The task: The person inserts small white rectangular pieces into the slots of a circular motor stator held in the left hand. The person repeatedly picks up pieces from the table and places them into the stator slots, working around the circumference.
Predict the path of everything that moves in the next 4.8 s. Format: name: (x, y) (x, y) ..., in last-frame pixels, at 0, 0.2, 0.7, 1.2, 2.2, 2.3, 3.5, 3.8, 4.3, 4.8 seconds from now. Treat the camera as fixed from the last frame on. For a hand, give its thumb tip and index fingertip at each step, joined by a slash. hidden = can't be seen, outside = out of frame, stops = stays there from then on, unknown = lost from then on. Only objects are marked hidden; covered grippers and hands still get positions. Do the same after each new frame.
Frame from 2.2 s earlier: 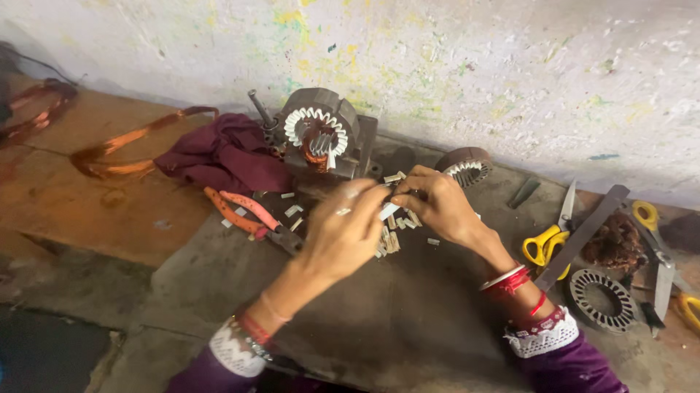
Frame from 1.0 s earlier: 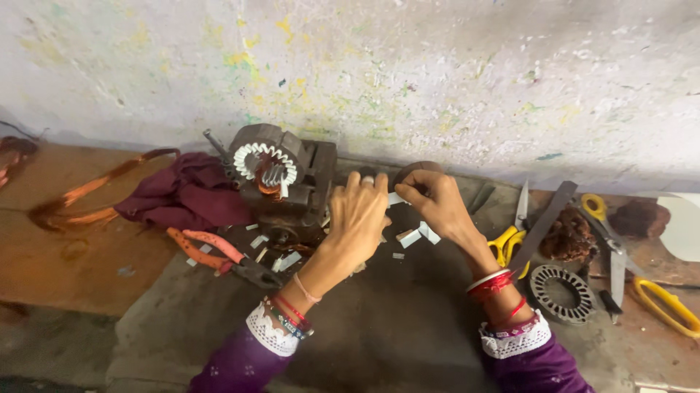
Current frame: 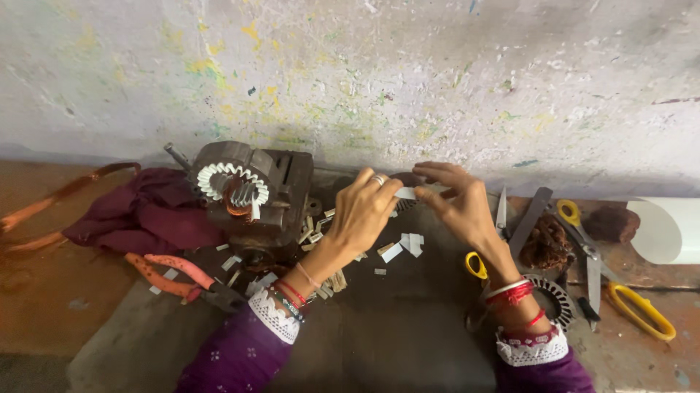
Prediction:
white insulation piece: (405, 193) (404, 196) (402, 197) (401, 202) (402, 197) (401, 198) (406, 211) (400, 210) stops
left hand: (396, 197)/(397, 184) (390, 200)/(395, 189) (386, 200)/(389, 189) (383, 203)/(385, 204) (387, 207)/(392, 183) (394, 206)/(392, 188) (395, 211)/(395, 209) (399, 211)/(398, 202) (375, 175)/(363, 154) (387, 191)/(383, 175)
right hand: (416, 193)/(415, 166) (407, 216)/(415, 158) (403, 207)/(399, 170) (406, 207)/(402, 172) (410, 204)/(411, 189) (410, 205)/(409, 194) (409, 219)/(409, 205) (410, 218)/(411, 209) stops

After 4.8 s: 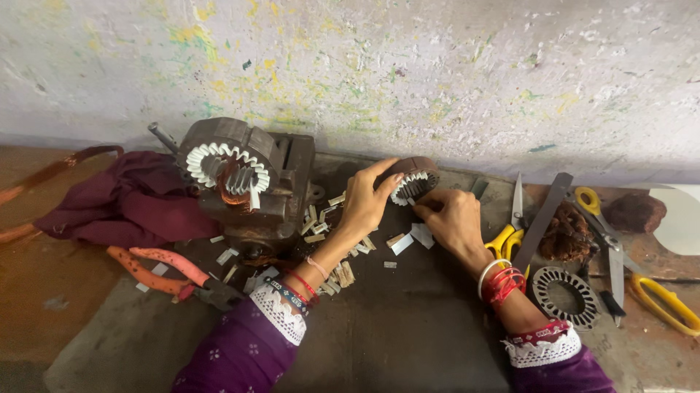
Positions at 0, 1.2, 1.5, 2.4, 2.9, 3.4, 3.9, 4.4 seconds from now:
right hand: (419, 208)/(420, 200) (416, 205)/(420, 201) (419, 203)/(421, 199) (413, 201)/(418, 197) (435, 202)/(433, 195) (413, 216)/(423, 209) (411, 210)/(421, 207) (410, 206)/(422, 203)

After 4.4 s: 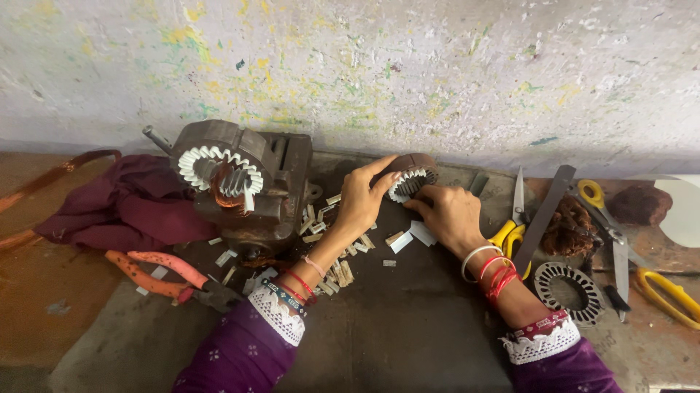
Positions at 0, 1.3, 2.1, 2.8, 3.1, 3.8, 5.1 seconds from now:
white insulation piece: (423, 231) (423, 231) (423, 227) (423, 206) stops
left hand: (398, 173)/(395, 155) (404, 178)/(398, 166) (409, 166)/(391, 135) (427, 205)/(414, 203) (425, 220)/(406, 213) (397, 208)/(401, 204) (391, 210)/(398, 202)
right hand: (408, 203)/(420, 200) (412, 203)/(424, 199) (428, 243)/(422, 216) (433, 198)/(430, 192) (434, 197)/(433, 192) (423, 208)/(421, 188) (417, 214)/(419, 197)

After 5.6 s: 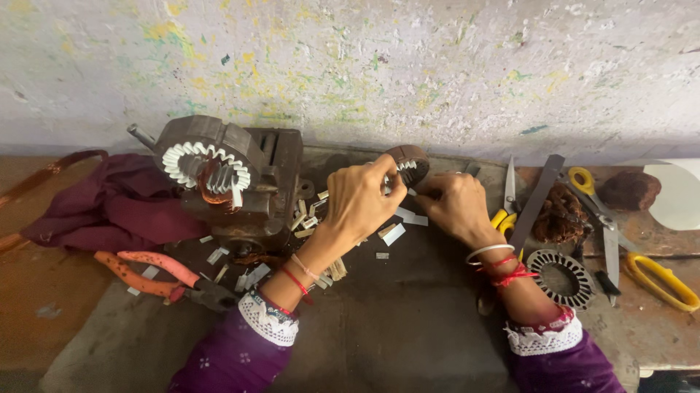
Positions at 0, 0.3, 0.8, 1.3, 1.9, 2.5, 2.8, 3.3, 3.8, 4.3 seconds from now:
left hand: (398, 177)/(391, 179) (382, 168)/(374, 137) (393, 173)/(384, 150) (394, 171)/(384, 149) (394, 173)/(384, 151) (392, 173)/(384, 151) (393, 173)/(383, 150) (394, 173)/(386, 149) (395, 173)/(386, 150) (388, 169)/(378, 148)
right hand: (419, 198)/(421, 190) (415, 197)/(417, 191) (412, 195)/(415, 189) (405, 195)/(411, 189) (408, 205)/(413, 196) (409, 201)/(413, 192) (409, 197)/(413, 192) (409, 195)/(414, 191) (409, 195)/(413, 191) (414, 203)/(419, 194)

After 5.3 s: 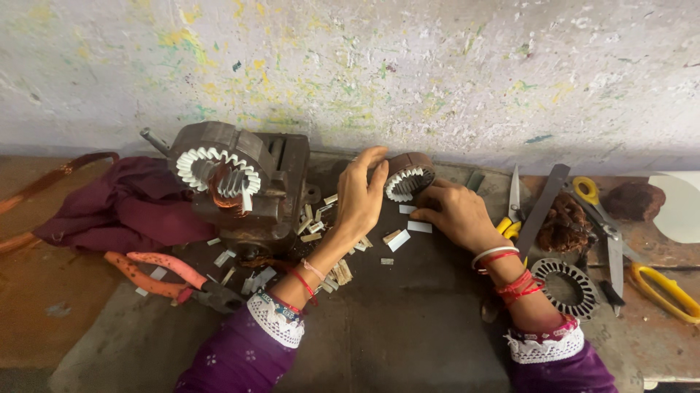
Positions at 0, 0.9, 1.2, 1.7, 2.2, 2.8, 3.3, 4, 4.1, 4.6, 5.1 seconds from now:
white insulation piece: (407, 210) (415, 212) (415, 203) (412, 204) (414, 200) (410, 198) hidden hidden hidden (413, 198) (419, 195)
left hand: (385, 162)/(384, 149) (404, 214)/(396, 209) (396, 211)/(398, 205) (392, 208)/(396, 205) (398, 198)/(397, 198) (402, 203)/(397, 197) (398, 198)/(396, 201) (403, 199)/(398, 201) (404, 202)/(398, 202) (403, 201)/(401, 196) (391, 175)/(380, 142)
right hand: (414, 215)/(422, 206) (419, 207)/(423, 203) (412, 216)/(415, 194) (415, 209)/(414, 198) (418, 211)/(421, 195) (420, 203)/(418, 190) (419, 204)/(416, 196) (418, 205)/(414, 198) (417, 206)/(414, 196) (423, 205)/(422, 194) (425, 199)/(427, 194)

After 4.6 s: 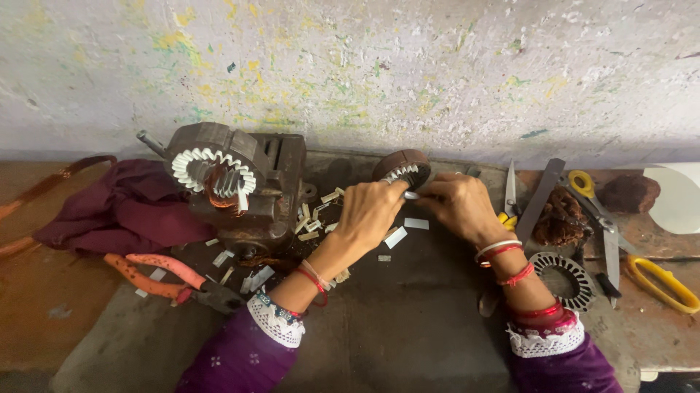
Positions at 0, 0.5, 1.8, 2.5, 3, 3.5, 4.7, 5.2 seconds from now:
left hand: (402, 198)/(399, 193) (389, 172)/(377, 140) (406, 209)/(401, 198) (396, 193)/(395, 195) (400, 194)/(394, 198) (398, 190)/(392, 190) (385, 181)/(396, 155) (395, 177)/(389, 152)
right hand: (421, 202)/(420, 191) (423, 196)/(425, 191) (418, 204)/(418, 196) (410, 213)/(412, 191) (412, 202)/(412, 195) (411, 202)/(411, 191) (417, 198)/(420, 191) (417, 196)/(422, 194)

